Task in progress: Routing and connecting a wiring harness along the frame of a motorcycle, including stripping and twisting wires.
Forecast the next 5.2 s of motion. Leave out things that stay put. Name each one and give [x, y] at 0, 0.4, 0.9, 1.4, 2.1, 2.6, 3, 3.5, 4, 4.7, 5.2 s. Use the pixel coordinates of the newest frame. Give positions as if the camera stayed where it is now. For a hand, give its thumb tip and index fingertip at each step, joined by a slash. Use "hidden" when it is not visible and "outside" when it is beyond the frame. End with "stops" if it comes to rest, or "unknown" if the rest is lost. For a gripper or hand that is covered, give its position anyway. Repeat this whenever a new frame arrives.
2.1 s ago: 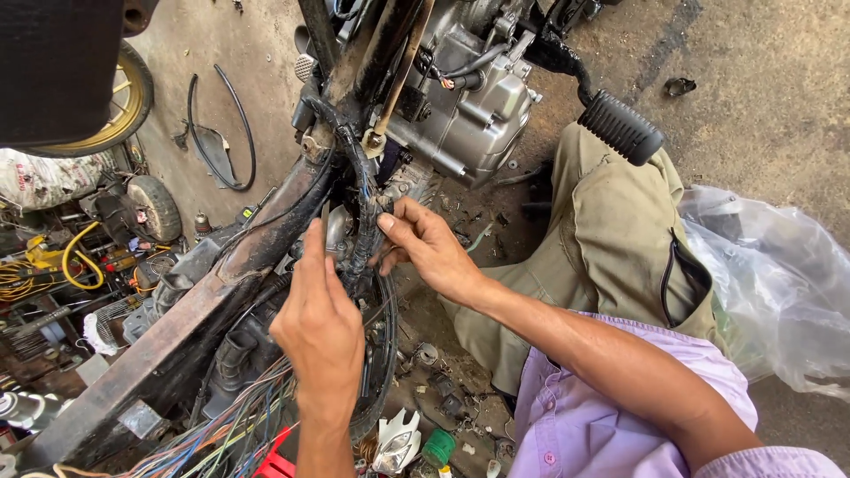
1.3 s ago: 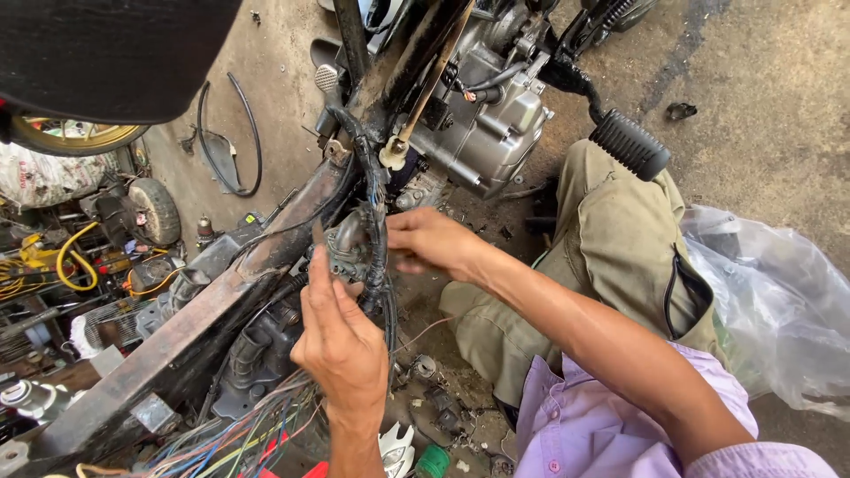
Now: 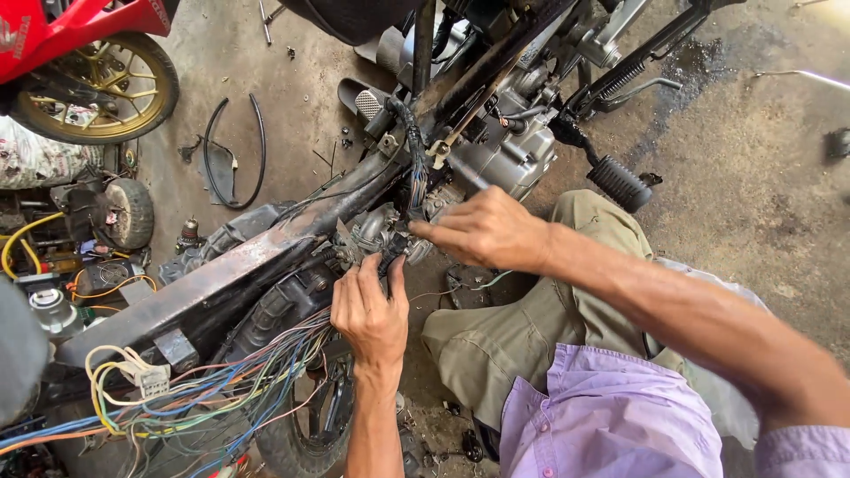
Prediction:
wiring harness with black tape and coloured wires: [396, 250] [384, 250] [388, 247] [389, 241] [385, 233] [379, 239] [381, 233] [378, 244] [373, 250] [374, 280] [377, 270]
flat metal cutter blade: [348, 244] [338, 251] [342, 247] [350, 225] [348, 211] [328, 230] [342, 220] [313, 236] [291, 258] [236, 313] [294, 293]
scrap of black tape wrap: hidden hidden hidden hidden hidden [364, 228] [362, 225] [356, 234] [348, 242] [353, 217] [355, 201]
left hand: [400, 255]/[376, 253] [386, 261]/[368, 260] [385, 262]/[368, 249] [397, 242]/[377, 226] [381, 233]/[380, 234] [361, 250]/[361, 252] [371, 237]/[370, 248] [347, 241]/[349, 254] [330, 262]/[329, 274] [314, 309]/[276, 277] [358, 295]/[318, 267]
right hand: [437, 226]/[416, 228] [418, 243]/[396, 230] [387, 206]/[396, 204] [409, 205]/[407, 205] [398, 212]/[403, 212] [409, 229]/[416, 226] [378, 239]/[405, 228] [380, 230]/[402, 231] [381, 227]/[403, 227] [383, 262]/[387, 248] [374, 204]/[384, 206]

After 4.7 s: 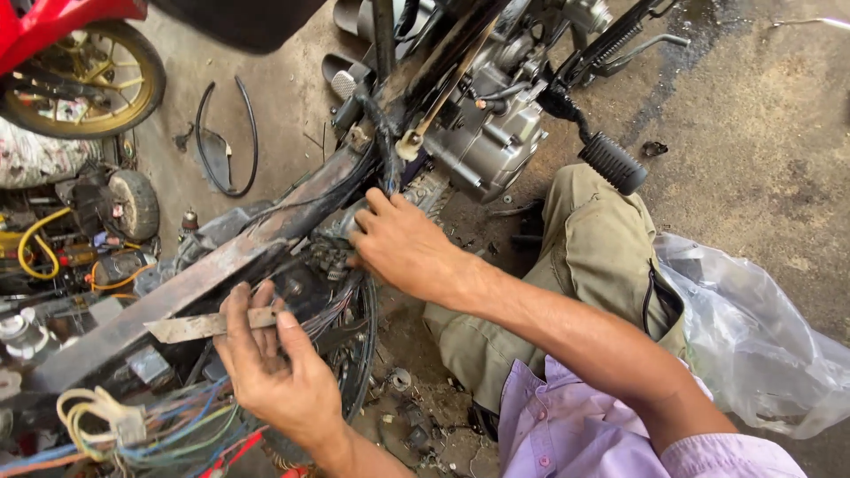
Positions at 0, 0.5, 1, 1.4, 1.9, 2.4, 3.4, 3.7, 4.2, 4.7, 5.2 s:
wiring harness with black tape and coloured wires: [356, 272] [357, 264] [358, 256] [365, 250] stops
flat metal cutter blade: [206, 325] [269, 296] [264, 323] [311, 320] [348, 241] [360, 257] [345, 296] [355, 279] [358, 252] [354, 256] [333, 291]
scrap of black tape wrap: [329, 210] [331, 191] hidden hidden hidden hidden hidden hidden hidden hidden hidden
left hand: [291, 313]/[246, 284] [338, 293]/[293, 268] [307, 320]/[296, 294] [319, 338]/[277, 301] [345, 292]/[345, 249] [349, 303]/[351, 254] [328, 347]/[331, 304] [340, 308]/[336, 278] [345, 303]/[347, 252] [347, 313]/[345, 256] [325, 339]/[316, 294]
right hand: [364, 254]/[368, 238] [352, 194]/[363, 195] [440, 258]/[424, 234] [385, 222]/[368, 197] [356, 218]/[383, 217] [353, 217]/[382, 215] [361, 204]/[384, 213] [368, 218]/[380, 227] [359, 231]/[381, 219] [352, 237]/[373, 222] [366, 230]/[367, 210]

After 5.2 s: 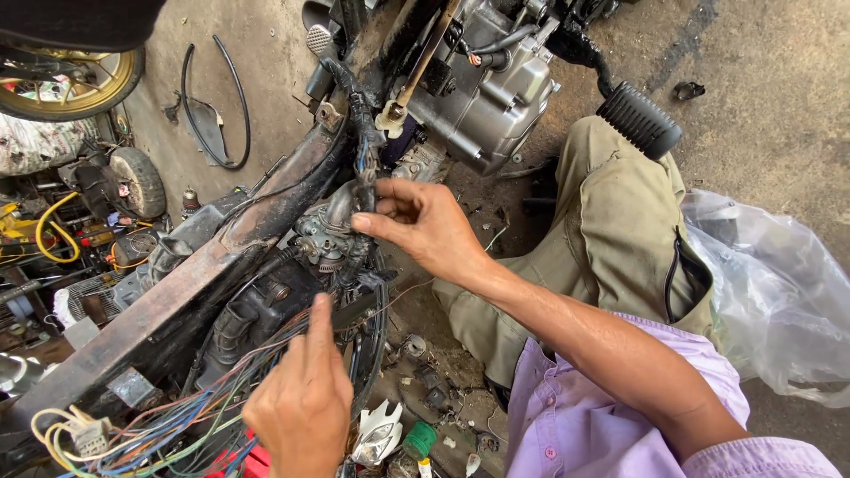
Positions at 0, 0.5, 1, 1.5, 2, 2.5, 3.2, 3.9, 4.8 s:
flat metal cutter blade: [327, 289] [336, 210] [312, 212] [304, 224] [296, 240] [293, 239] [296, 235] hidden hidden
left hand: [319, 338]/[308, 293] [341, 251]/[348, 201] [327, 238]/[323, 199] [312, 232]/[294, 191] [313, 253]/[279, 213] [316, 256]/[271, 219] [309, 283]/[278, 235] [360, 254]/[349, 203] [368, 379]/[318, 357]
right hand: [359, 228]/[361, 206] [376, 253]/[379, 232] [378, 254]/[395, 251] [383, 269]/[390, 270] [377, 242]/[371, 224] [369, 242]/[372, 227] [371, 206]/[379, 218] [361, 190]/[380, 209] [377, 156]/[386, 182]

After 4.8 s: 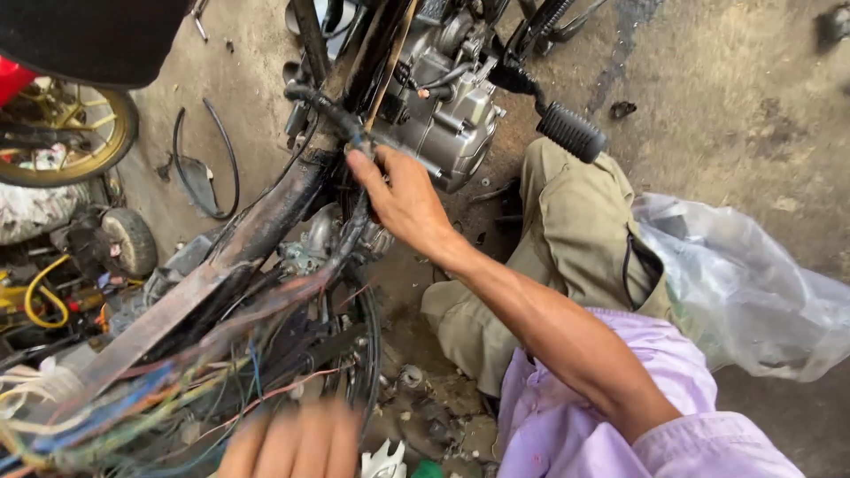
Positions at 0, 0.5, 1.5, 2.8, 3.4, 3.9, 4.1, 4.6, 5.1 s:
wiring harness with black tape and coloured wires: [343, 250] [341, 265] [347, 264] [413, 242] stops
left hand: [350, 390]/[298, 370] [322, 300]/[304, 286] [339, 300]/[340, 266] [446, 372]/[444, 352] [528, 329]/[522, 309] [536, 316]/[528, 298] [535, 311]/[527, 293] [519, 306]/[508, 283] [410, 355]/[401, 328]
right hand: [349, 166]/[360, 192] [360, 243]/[343, 201] [361, 289]/[358, 269] [508, 262]/[507, 262] [545, 230]/[547, 230] [543, 227]/[545, 225] [542, 227]/[547, 225] [532, 256]/[535, 261] [445, 290]/[443, 269]

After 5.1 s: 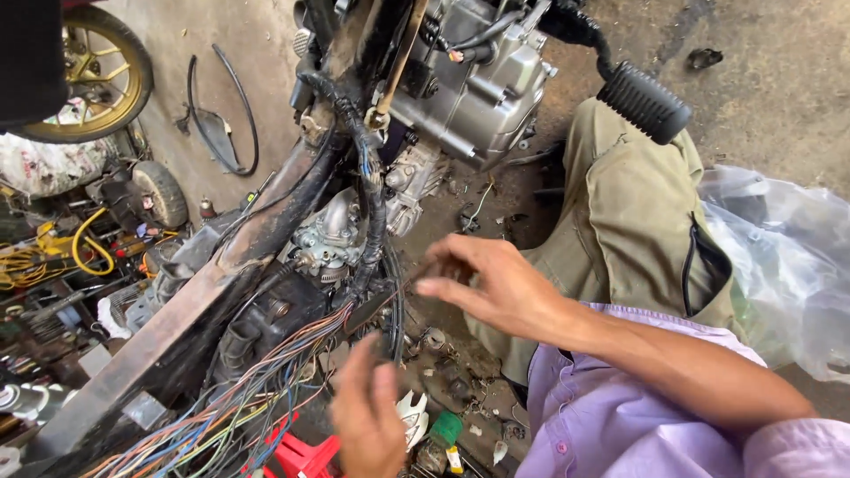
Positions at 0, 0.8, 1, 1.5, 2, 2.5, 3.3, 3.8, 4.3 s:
wiring harness with black tape and coloured wires: [367, 272] [351, 278] [351, 278] [351, 277] [351, 280] [350, 282] [358, 273] [348, 268] [354, 264]
flat metal cutter blade: [422, 274] [342, 323] [341, 318] [334, 331] [334, 315] [339, 297] [339, 324] [344, 297] [344, 301]
left hand: [391, 369]/[380, 340] [337, 348]/[318, 337] [340, 348]/[323, 320] [336, 362]/[316, 331] [335, 341]/[317, 329] [334, 347]/[334, 309] [321, 387]/[327, 334] [333, 334]/[333, 303] [343, 349]/[336, 313]
right hand: [424, 304]/[423, 275] [363, 312]/[360, 299] [364, 314]/[359, 300] [365, 314]/[362, 302] [365, 314]/[364, 302] [366, 315]/[363, 301] [380, 302]/[382, 295] [374, 309]/[377, 302] [380, 304]/[384, 297]

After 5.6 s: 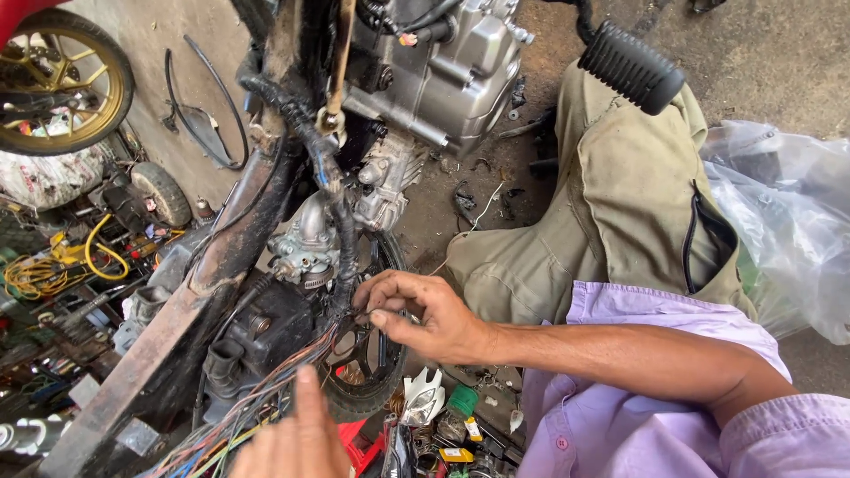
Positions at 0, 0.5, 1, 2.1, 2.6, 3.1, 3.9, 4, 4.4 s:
wiring harness with black tape and coloured wires: [343, 289] [335, 296] [328, 305] [321, 307] [325, 297] [333, 292] [321, 281] [316, 286] [313, 290]
flat metal cutter blade: hidden [247, 274] [204, 292] [205, 302] [194, 288] [204, 271] [194, 263] [202, 266] [197, 274]
left hand: [317, 402]/[298, 367] [271, 313]/[233, 292] [224, 326]/[164, 313] [219, 335]/[157, 314] [209, 328]/[135, 311] [213, 304]/[128, 282] [201, 300]/[125, 273] [210, 300]/[140, 271] [205, 313]/[136, 288]
right hand: [377, 321]/[377, 315] [347, 323]/[361, 318] [349, 330]/[376, 323] [363, 322]/[364, 335] [335, 325]/[344, 336] [351, 317]/[357, 314] [323, 325]/[327, 337] [335, 319]/[331, 307] [325, 311]/[317, 320]

